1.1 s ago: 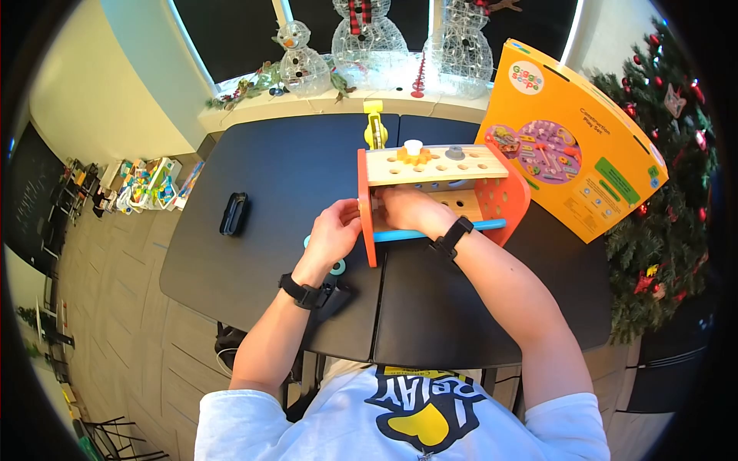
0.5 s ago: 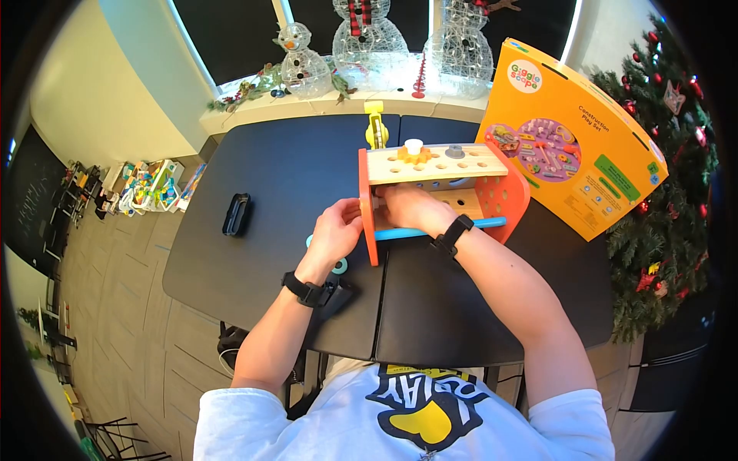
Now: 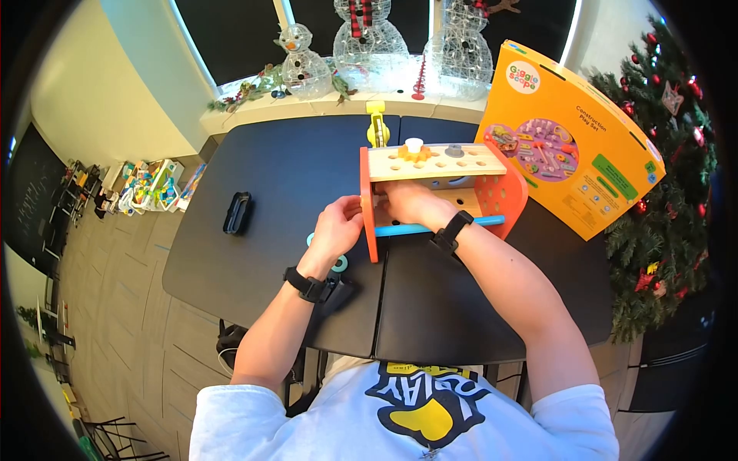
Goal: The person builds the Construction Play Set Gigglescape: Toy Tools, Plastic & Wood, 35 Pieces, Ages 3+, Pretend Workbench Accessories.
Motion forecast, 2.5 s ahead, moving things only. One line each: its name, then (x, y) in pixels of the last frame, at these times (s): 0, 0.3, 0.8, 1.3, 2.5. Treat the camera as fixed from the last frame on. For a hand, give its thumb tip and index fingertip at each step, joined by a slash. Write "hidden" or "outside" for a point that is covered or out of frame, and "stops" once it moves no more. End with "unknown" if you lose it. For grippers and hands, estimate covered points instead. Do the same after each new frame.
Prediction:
left hand: (362, 210)/(362, 199) (353, 200)/(356, 198) (348, 152)/(358, 181) (354, 149)/(366, 170) (340, 266)/(321, 220)
right hand: (382, 206)/(373, 191) (381, 192)/(376, 179) (511, 137)/(517, 122) (500, 149)/(480, 152) (502, 168)/(496, 156)

